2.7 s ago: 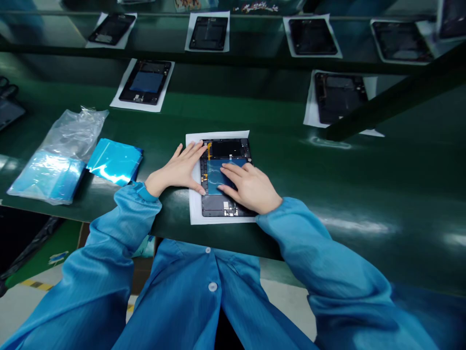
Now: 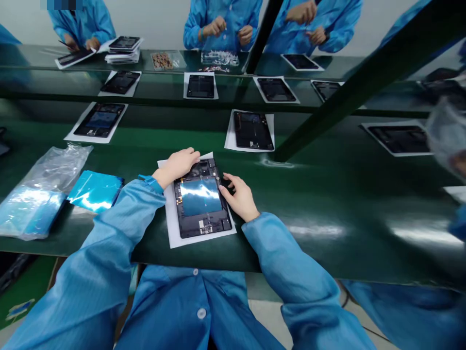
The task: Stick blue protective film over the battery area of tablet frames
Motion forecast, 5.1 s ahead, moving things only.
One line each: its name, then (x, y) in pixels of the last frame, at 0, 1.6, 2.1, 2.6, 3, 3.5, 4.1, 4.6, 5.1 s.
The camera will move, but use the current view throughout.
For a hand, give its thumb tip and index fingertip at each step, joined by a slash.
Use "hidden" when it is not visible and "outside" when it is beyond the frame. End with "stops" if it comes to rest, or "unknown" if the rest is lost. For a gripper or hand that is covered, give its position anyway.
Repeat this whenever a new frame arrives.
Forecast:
black tablet frame on white paper: (202, 198) (160, 128) stops
black tablet frame on white paper: (253, 130) (233, 133) (222, 146) (203, 199) stops
blue protective film: hidden hidden hidden hidden (100, 191) (151, 206) (155, 216) (154, 218) (141, 217)
left hand: (197, 160)/(196, 161) (180, 169)/(179, 161) (174, 160)/(173, 154) (170, 205)/(169, 203) (119, 195)/(110, 194) (138, 212)/(138, 216) (167, 239)/(166, 245) (166, 242)/(165, 249) (122, 219)/(121, 227)
right hand: (220, 186)/(221, 174) (240, 126)/(244, 123) (233, 158)/(236, 158) (223, 209)/(227, 212) (223, 211)/(227, 210) (173, 235)/(176, 213) (163, 240)/(164, 240) (170, 238)/(166, 240) (192, 214)/(196, 213)

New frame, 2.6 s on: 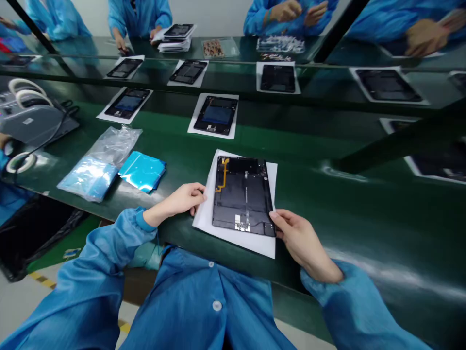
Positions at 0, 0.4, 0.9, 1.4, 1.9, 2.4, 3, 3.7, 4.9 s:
blue protective film: hidden (144, 169) (193, 191) (196, 202) (194, 204) (184, 199) (160, 166) (186, 176) (232, 191)
light blue backing sheet: hidden hidden hidden hidden hidden (223, 202) (136, 265) hidden hidden
left hand: (207, 195)/(205, 193) (159, 176)/(151, 174) (181, 195)/(179, 198) (207, 227)/(203, 232) (205, 229)/(201, 236) (167, 198)/(165, 205) (145, 165)/(141, 168) (173, 176)/(168, 182) (222, 190)/(229, 179)
right hand: (267, 210)/(267, 215) (264, 213)/(266, 213) (213, 225)/(218, 203) (202, 227)/(201, 227) (207, 226)/(203, 227) (232, 208)/(235, 208) (149, 264)/(150, 267) (165, 232)/(167, 231) (245, 197)/(240, 196)

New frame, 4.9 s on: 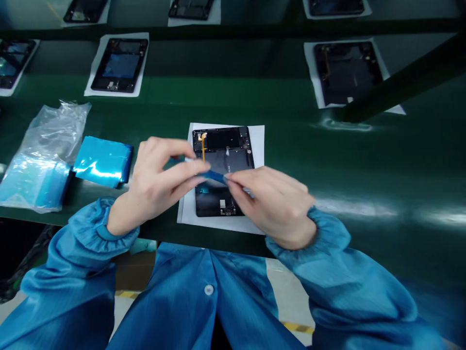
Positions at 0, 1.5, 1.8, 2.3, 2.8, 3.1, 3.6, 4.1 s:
blue protective film: (213, 176) (235, 173) (235, 173) (236, 173) (232, 172) (231, 172) (231, 172) (226, 168)
left hand: (201, 177)/(206, 162) (199, 192)/(202, 192) (199, 193)/(202, 192) (199, 192)/(202, 192) (199, 192)/(201, 191) (199, 192)/(201, 192) (199, 192)/(201, 191) (202, 181)/(207, 176)
right hand: (230, 180)/(225, 180) (251, 176)/(255, 173) (251, 175)/(255, 173) (250, 176)/(255, 173) (249, 175)/(253, 173) (248, 174)/(252, 174) (248, 175)/(252, 174) (251, 164)/(252, 165)

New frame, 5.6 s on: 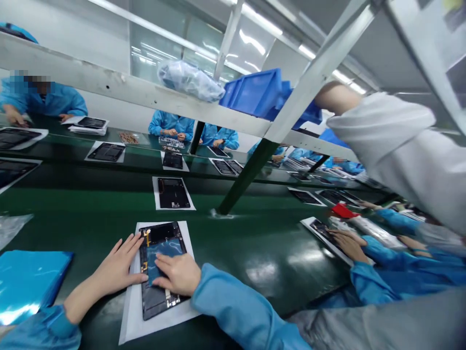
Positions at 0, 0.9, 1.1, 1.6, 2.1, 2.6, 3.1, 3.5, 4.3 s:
left hand: (146, 273)/(150, 239) (148, 273)/(148, 238) (149, 276)/(146, 237) (150, 278)/(147, 237) (150, 278)/(147, 238) (149, 281)/(147, 238) (149, 279)/(146, 237) (152, 251)/(149, 229) (164, 221)/(163, 223)
right hand: (153, 285)/(150, 266) (178, 289)/(173, 274) (179, 264)/(177, 251) (170, 268)/(171, 253) (172, 262)/(172, 251) (164, 269)/(163, 255) (157, 302)/(155, 283) (171, 274)/(170, 262) (194, 267)/(192, 258)

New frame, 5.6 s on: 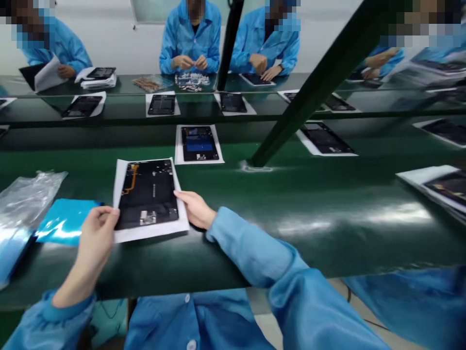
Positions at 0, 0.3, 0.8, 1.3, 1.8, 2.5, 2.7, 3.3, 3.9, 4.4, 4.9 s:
black tablet frame on white paper: (148, 193) (180, 213) (184, 211) (184, 211) (184, 211) (184, 211) (184, 211) (184, 211) (184, 211) (193, 215) (193, 210)
blue protective film: hidden hidden (79, 220) (121, 229) (149, 224) (92, 199) (101, 213) (142, 239) (183, 210) (191, 206) (198, 213)
light blue backing sheet: hidden hidden hidden hidden hidden outside (85, 329) hidden hidden hidden hidden
right hand: (175, 184)/(168, 203) (198, 215)/(198, 221) (205, 219)/(208, 212) (120, 263)/(125, 242) (140, 256)/(147, 234) (82, 343)/(84, 340) outside/(85, 337) (163, 245)/(154, 244) (198, 208)/(200, 210) (196, 205)/(210, 206) (204, 210)/(212, 211)

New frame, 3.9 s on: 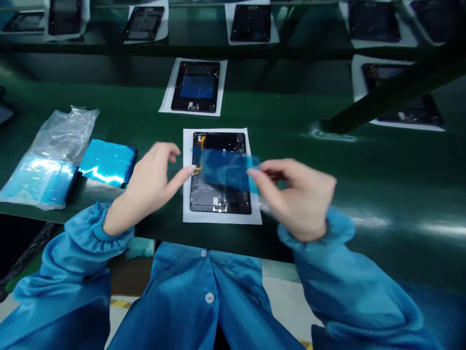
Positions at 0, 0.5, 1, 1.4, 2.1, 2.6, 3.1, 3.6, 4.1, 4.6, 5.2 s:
black tablet frame on white paper: (221, 172) (226, 178) (229, 173) (230, 171) (229, 169) (228, 169) (226, 169) (225, 171) (224, 169) (221, 173) (221, 173)
blue protective film: (227, 170) (230, 168) (234, 176) (236, 178) (235, 177) (235, 178) (234, 178) (231, 178) (228, 176) (227, 173) (217, 174)
left hand: (195, 175)/(183, 166) (195, 200)/(188, 207) (198, 190)/(199, 193) (199, 190)/(200, 194) (199, 190)/(200, 195) (199, 190)/(200, 195) (199, 189)/(199, 193) (198, 190)/(199, 193) (198, 188)/(200, 188) (219, 179)/(239, 177) (204, 192)/(199, 146)
right hand: (250, 170)/(252, 172) (241, 167)/(254, 171) (244, 174)/(253, 177) (246, 178)/(254, 178) (245, 177)/(253, 178) (245, 178)/(253, 177) (244, 178)/(252, 179) (241, 175)/(249, 178) (238, 175)/(246, 172) (251, 160)/(254, 163) (207, 180)/(202, 167)

